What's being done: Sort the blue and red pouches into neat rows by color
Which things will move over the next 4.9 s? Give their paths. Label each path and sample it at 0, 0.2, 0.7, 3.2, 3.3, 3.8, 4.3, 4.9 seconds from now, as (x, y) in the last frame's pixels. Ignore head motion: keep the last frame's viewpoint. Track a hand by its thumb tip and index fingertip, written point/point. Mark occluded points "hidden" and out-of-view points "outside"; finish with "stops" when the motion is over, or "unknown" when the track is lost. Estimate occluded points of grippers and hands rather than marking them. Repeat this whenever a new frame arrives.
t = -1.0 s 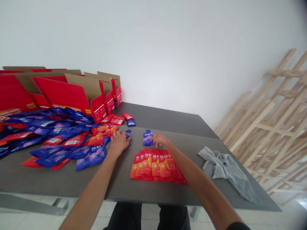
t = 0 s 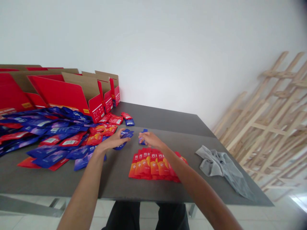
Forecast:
blue pouch: (124, 137) (134, 133) (143, 133) (152, 138) stops
blue pouch: (116, 137) (116, 137) (116, 137) (116, 137) (116, 137) (114, 140) (119, 136) (168, 139)
left hand: (130, 138)/(127, 131) (136, 129)/(136, 124) (139, 129)/(145, 130) unknown
right hand: (139, 134)/(138, 139) (131, 134)/(129, 135) (140, 136)/(142, 137) (119, 137)/(123, 134) unknown

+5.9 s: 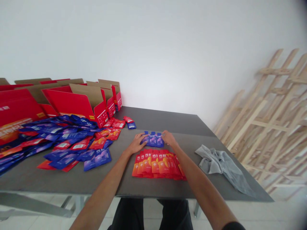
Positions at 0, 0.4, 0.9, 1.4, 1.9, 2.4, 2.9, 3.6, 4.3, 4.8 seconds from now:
blue pouch: (103, 157) (103, 157) (106, 161) (143, 144) (174, 138) (167, 140) stops
blue pouch: (91, 164) (91, 164) (91, 164) (91, 164) (91, 164) (91, 164) (91, 164) (97, 166) (161, 141) (168, 141)
left hand: (145, 142)/(147, 136) (108, 151)/(97, 151) (106, 156)/(95, 154) (139, 143)/(134, 134) (136, 138)/(137, 136) (139, 143)/(143, 141) (108, 151)/(98, 149) (103, 169)/(81, 167) (149, 155)/(141, 141) (127, 148)/(125, 143)
right hand: (162, 137)/(163, 134) (165, 133)/(164, 130) (154, 140)/(151, 138) (143, 146)/(148, 153) (175, 139)/(177, 144) (168, 142)/(170, 146) (171, 138)/(171, 143) (156, 148)/(155, 153) (164, 143)/(167, 150) unknown

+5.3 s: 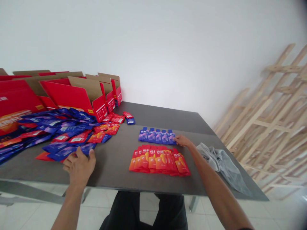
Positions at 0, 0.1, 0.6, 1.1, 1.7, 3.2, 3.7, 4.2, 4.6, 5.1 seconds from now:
blue pouch: (86, 149) (86, 150) (89, 149) (97, 154) (171, 139) (176, 138) stops
blue pouch: (62, 153) (62, 153) (62, 153) (62, 153) (62, 153) (67, 153) (81, 154) (95, 155) (135, 145) (154, 134)
left hand: (91, 150)/(79, 148) (86, 150)/(65, 151) (95, 150)/(81, 149) (103, 158)/(90, 154) (147, 159)/(136, 141) (73, 154)/(46, 157) unknown
right hand: (173, 139)/(176, 144) (173, 138)/(176, 144) (178, 137)/(178, 141) (163, 139)/(161, 145) (169, 141)/(172, 148) (177, 138)/(181, 145) (181, 136)/(180, 141) (183, 136)/(181, 141) (157, 142)/(153, 150) (155, 132)/(159, 137)

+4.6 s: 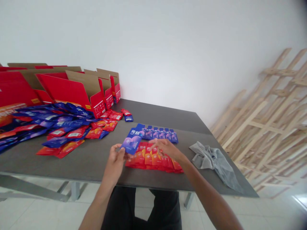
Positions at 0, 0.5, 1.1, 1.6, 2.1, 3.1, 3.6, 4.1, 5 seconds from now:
blue pouch: (132, 141) (152, 131) (148, 132) stops
blue pouch: (103, 134) (103, 134) (103, 134) (103, 134) (103, 134) (117, 125) (155, 130) (155, 132) (154, 133)
left hand: (127, 147)/(122, 147) (137, 135)/(137, 134) (143, 136)/(143, 134) (143, 136)/(143, 134) (123, 131)/(122, 125) (120, 130)/(121, 131) (153, 143)/(158, 141) (146, 137)/(149, 136) (127, 130)/(127, 127)
right hand: (154, 140)/(151, 147) (152, 130)/(156, 135) (148, 133)/(151, 136) (146, 132)/(152, 132) (153, 126)/(156, 133) (153, 128)/(146, 141) (154, 128)/(157, 136) (153, 128)/(157, 133) (159, 129)/(162, 131)

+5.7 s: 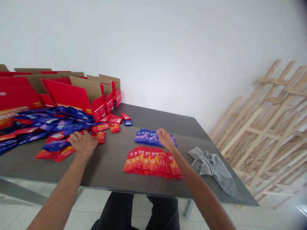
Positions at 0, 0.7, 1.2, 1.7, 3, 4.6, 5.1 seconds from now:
blue pouch: (83, 140) (82, 141) (82, 148) (115, 141) (163, 139) (160, 137) (160, 137)
blue pouch: (56, 146) (56, 146) (56, 146) (56, 146) (56, 146) (60, 145) (75, 147)
red pouch with white label: (79, 136) (83, 135) (88, 136) stops
left hand: (94, 136)/(84, 134) (92, 140)/(74, 134) (86, 150)/(70, 143) (108, 143)/(113, 139) (146, 143)/(148, 140) (76, 142)/(49, 147) (79, 150)/(69, 150)
right hand: (158, 132)/(157, 133) (160, 133)/(158, 135) (163, 136)/(161, 136) (153, 137)/(148, 141) (164, 138)/(164, 141) (169, 135)/(169, 133) (172, 136)/(171, 134)

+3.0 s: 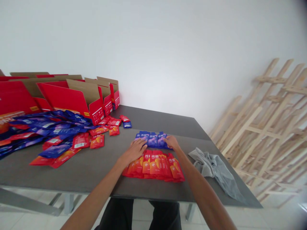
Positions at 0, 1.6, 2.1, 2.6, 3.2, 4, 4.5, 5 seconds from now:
blue pouch: (55, 151) (57, 151) (72, 152) (114, 143) (170, 138) (168, 142) stops
left hand: (146, 145)/(147, 142) (74, 146)/(45, 152) (77, 154)/(66, 155) (115, 150)/(104, 146) (155, 152)/(148, 137) (159, 148)/(161, 146) stops
right hand: (164, 139)/(164, 143) (169, 136)/(168, 135) (171, 137)/(170, 135) (155, 142)/(150, 146) (170, 139)/(172, 144) (169, 141)/(173, 144) (169, 141)/(168, 140) (169, 141)/(168, 142)

